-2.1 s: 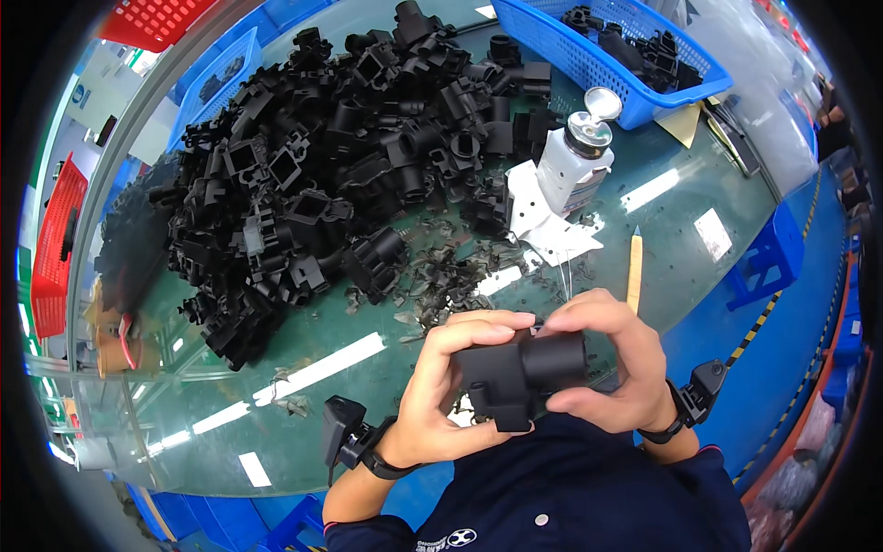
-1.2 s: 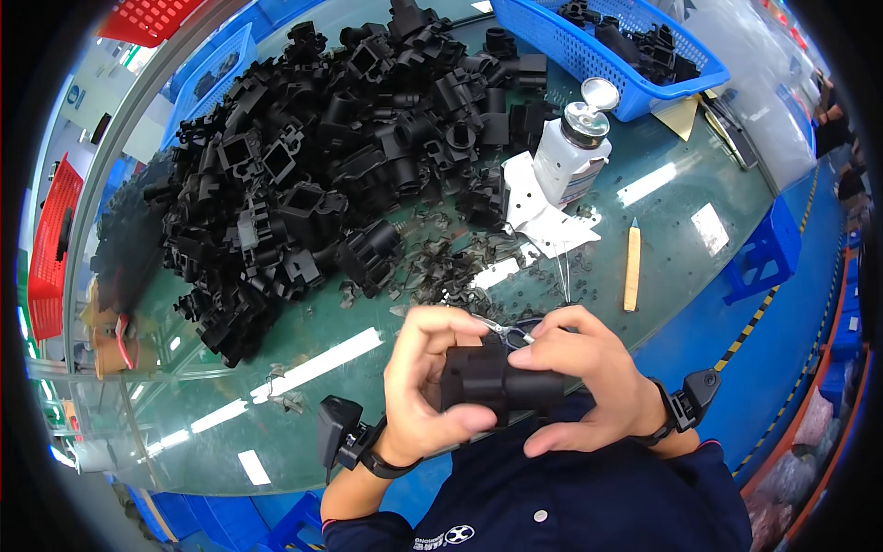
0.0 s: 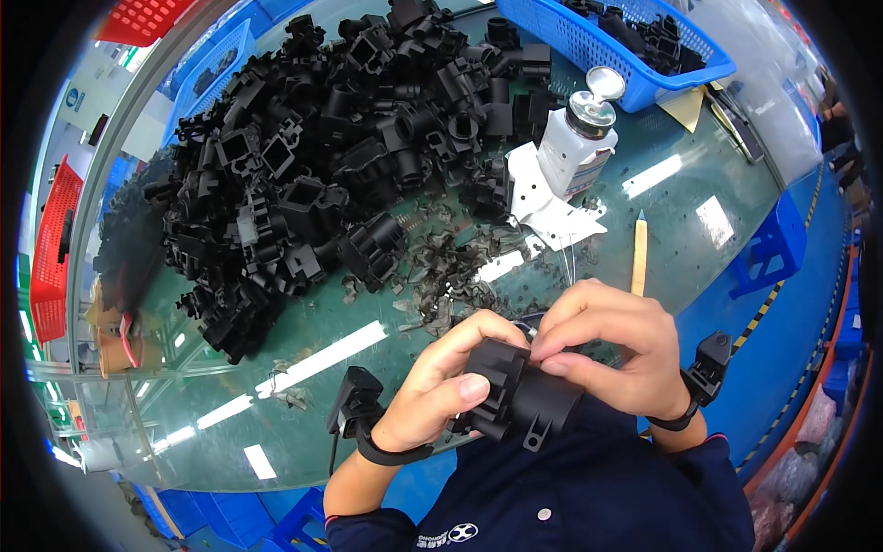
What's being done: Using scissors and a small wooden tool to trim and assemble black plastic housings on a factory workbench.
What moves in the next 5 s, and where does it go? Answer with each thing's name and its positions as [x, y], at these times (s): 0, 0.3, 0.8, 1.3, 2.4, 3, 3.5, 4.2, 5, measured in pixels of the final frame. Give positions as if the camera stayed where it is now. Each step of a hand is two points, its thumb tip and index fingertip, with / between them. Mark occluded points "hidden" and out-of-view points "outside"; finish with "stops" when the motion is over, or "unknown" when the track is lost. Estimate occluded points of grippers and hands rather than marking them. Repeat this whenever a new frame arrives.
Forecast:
black plastic housing: [521, 393] [528, 392] [531, 398] [528, 396] [688, 39] hidden hidden hidden hidden
wooden-handled trimming tool: [640, 257] [640, 257] [640, 257] [640, 257] [640, 257] [662, 265] [686, 253] [705, 234] [654, 241]
left hand: [488, 383]/[518, 341] [514, 388]/[522, 348] [520, 401]/[528, 349] [495, 404]/[518, 338] [466, 323]/[457, 286] [378, 251]/[308, 208] [365, 242]/[308, 200] [342, 241]/[286, 207] [476, 429]/[480, 413]
right hand: [550, 368]/[545, 352] [558, 365]/[559, 360] [560, 371]/[568, 362] [557, 367]/[556, 362] [687, 91]/[720, 59] [619, 251]/[643, 255] [645, 226]/[648, 238] [688, 223]/[684, 200] [633, 241]/[638, 232]

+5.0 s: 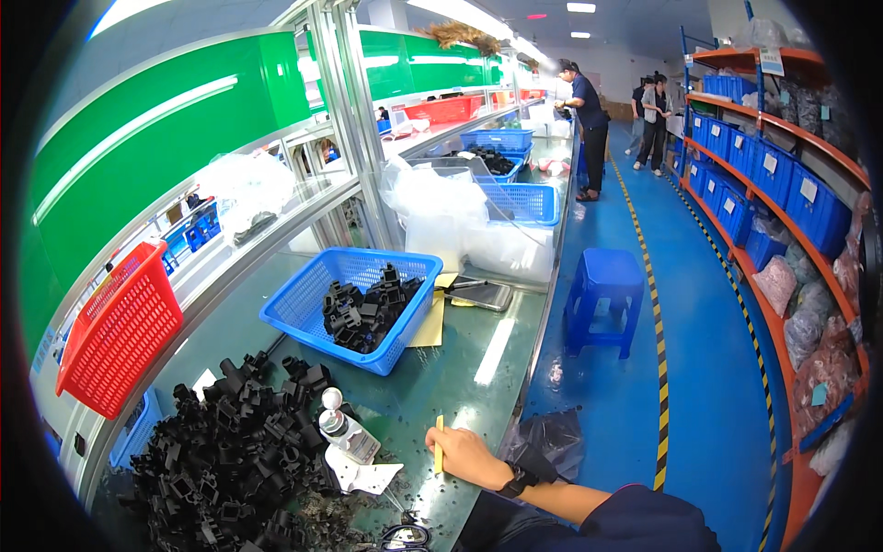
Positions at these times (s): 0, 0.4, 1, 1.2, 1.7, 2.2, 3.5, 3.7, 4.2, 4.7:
wooden-handled trimming tool: [439, 443] [439, 454] [439, 454] [439, 454] [439, 454] [439, 454] [444, 452] [445, 445] [310, 471] [284, 503]
left hand: outside outside outside outside outside outside [286, 538]/[259, 517] [302, 533]/[272, 513] [281, 524]/[251, 514] [291, 526]/[267, 511]
right hand: [436, 449]/[433, 442] [452, 505]/[446, 498] outside outside/[551, 550] outside outside/[537, 550] [462, 443]/[459, 436] [459, 444]/[461, 436] [298, 477]/[283, 474] [283, 519]/[274, 501]

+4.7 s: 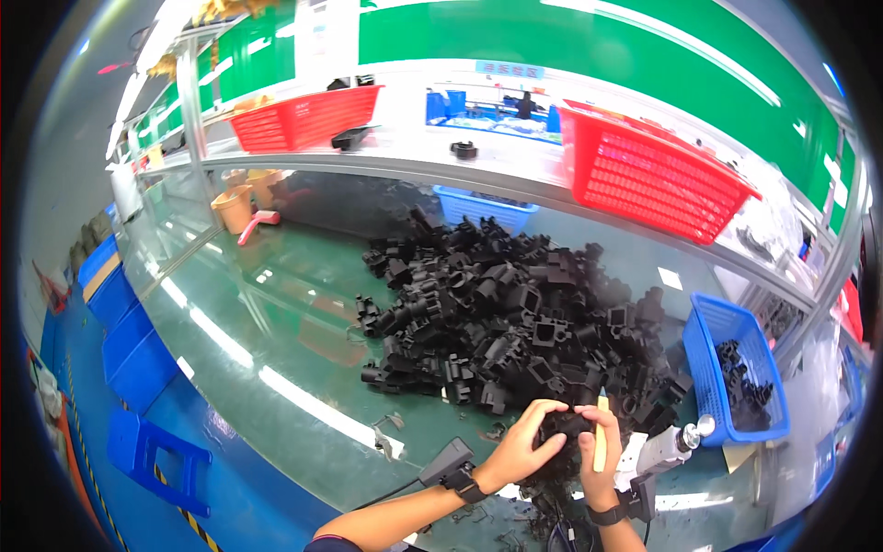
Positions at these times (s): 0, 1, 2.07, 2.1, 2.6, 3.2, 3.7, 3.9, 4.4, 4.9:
wooden-handled trimming tool: [602, 431] [631, 431] [595, 445] [591, 443] [606, 459] [606, 465] [612, 465] [619, 460] [613, 462] [614, 468]
black plastic housing: [561, 431] hidden [531, 419] [534, 419] [543, 438] [546, 445] [549, 445] [546, 444] [547, 447] [552, 458]
left hand: [562, 437]/[565, 406] [539, 409]/[543, 398] [516, 399]/[537, 401] [522, 400]/[544, 402] [544, 421]/[555, 412] [549, 430]/[558, 418] [552, 429]/[566, 423] [547, 421]/[562, 421] [553, 429]/[562, 422] [557, 451]/[567, 441]
right hand: [581, 434]/[589, 414] [623, 458]/[628, 458] [601, 424]/[587, 398] [601, 422]/[581, 396] [585, 440]/[592, 426] [577, 451]/[581, 438] [598, 432]/[610, 429] [589, 442]/[598, 432] [580, 451]/[585, 441] [602, 432]/[612, 429]

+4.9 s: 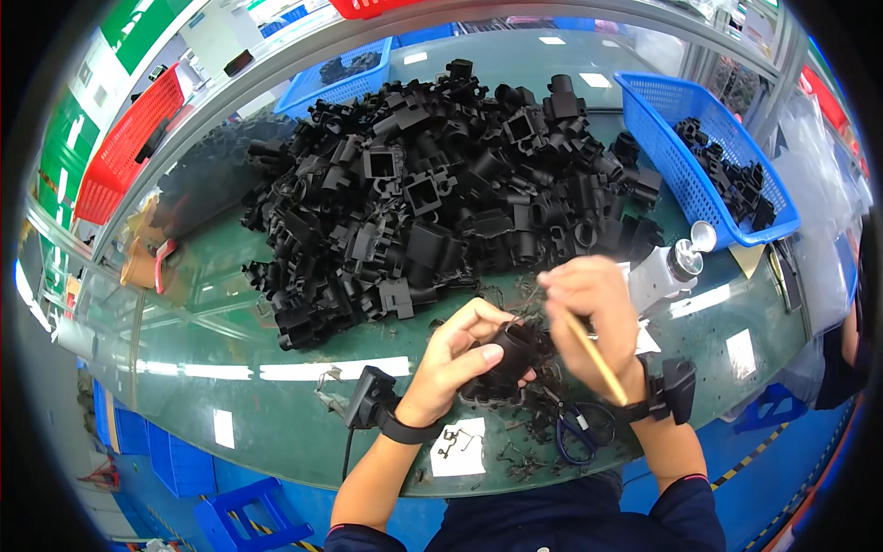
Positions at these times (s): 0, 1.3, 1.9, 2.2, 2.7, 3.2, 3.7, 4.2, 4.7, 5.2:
wooden-handled trimming tool: [590, 351] [564, 375] [589, 340] [630, 294] [615, 293] [618, 288] [580, 325] [580, 329] [590, 323] [586, 311]
black plastic housing: [499, 360] [488, 356] [499, 349] [448, 326] [463, 330] [458, 314] [485, 323] [498, 326] [492, 327] [482, 321]
left hand: [500, 352]/[512, 327] [502, 347]/[504, 319] [482, 309]/[518, 315] [427, 286]/[473, 292] [440, 297]/[490, 297] [430, 297]/[462, 279] [465, 321]/[478, 289] [493, 338]/[487, 290] [508, 350]/[480, 289] [486, 341]/[470, 273]
right hand: [554, 301]/[563, 297] [519, 341]/[526, 336] [536, 324]/[540, 310] [582, 316]/[581, 311] [570, 279]/[571, 273] [580, 290]/[579, 285] [528, 323]/[527, 308] [526, 322]/[530, 310] [539, 305]/[545, 302] [535, 318]/[534, 311]

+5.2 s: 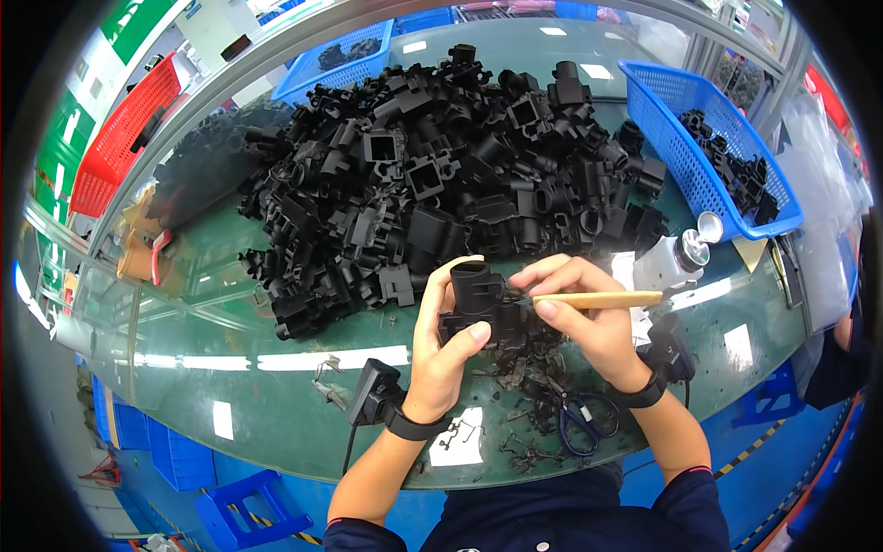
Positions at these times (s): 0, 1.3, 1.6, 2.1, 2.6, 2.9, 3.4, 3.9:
wooden-handled trimming tool: [593, 299] [626, 284] [609, 299] [603, 315] [598, 321] [600, 311] [610, 318] [586, 310]
black plastic housing: [486, 309] [477, 310] [454, 302] [478, 302] [481, 307] [488, 310] [488, 314] [468, 299]
left hand: [491, 329]/[473, 259] [492, 334]/[462, 266] [459, 327]/[438, 251] [453, 313]/[466, 258] [475, 313]/[499, 293] [489, 317]/[493, 280] [492, 324]/[494, 273] [496, 310]/[473, 271]
right hand: [541, 306]/[540, 298] [577, 262]/[577, 261] [554, 303]/[554, 292] [547, 311]/[551, 289] [540, 322]/[541, 311] [541, 321]/[544, 313] [570, 272]/[578, 273] [532, 323]/[528, 314]

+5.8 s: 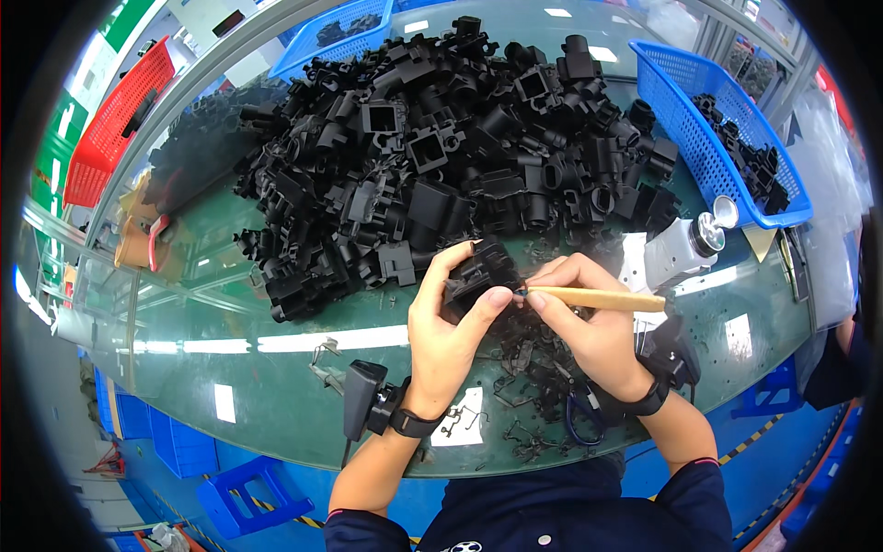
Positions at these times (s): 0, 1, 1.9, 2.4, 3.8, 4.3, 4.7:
wooden-handled trimming tool: [592, 298] [573, 347] [624, 253] [597, 307] [662, 244] [595, 323] [593, 329]
black plastic housing: [481, 280] [482, 284] [488, 303] [499, 296] [490, 283] [486, 291] [485, 293]
left hand: [504, 288]/[479, 252] [493, 283]/[481, 256] [505, 283]/[497, 282] [498, 282]/[495, 272] [505, 300]/[487, 253] [505, 310]/[492, 263] [509, 310]/[494, 257]
right hand: [536, 298]/[538, 291] [525, 318]/[527, 308] [583, 244]/[580, 236] [539, 302]/[544, 289] [629, 224]/[621, 213] [536, 314]/[542, 300] [535, 315]/[542, 300]

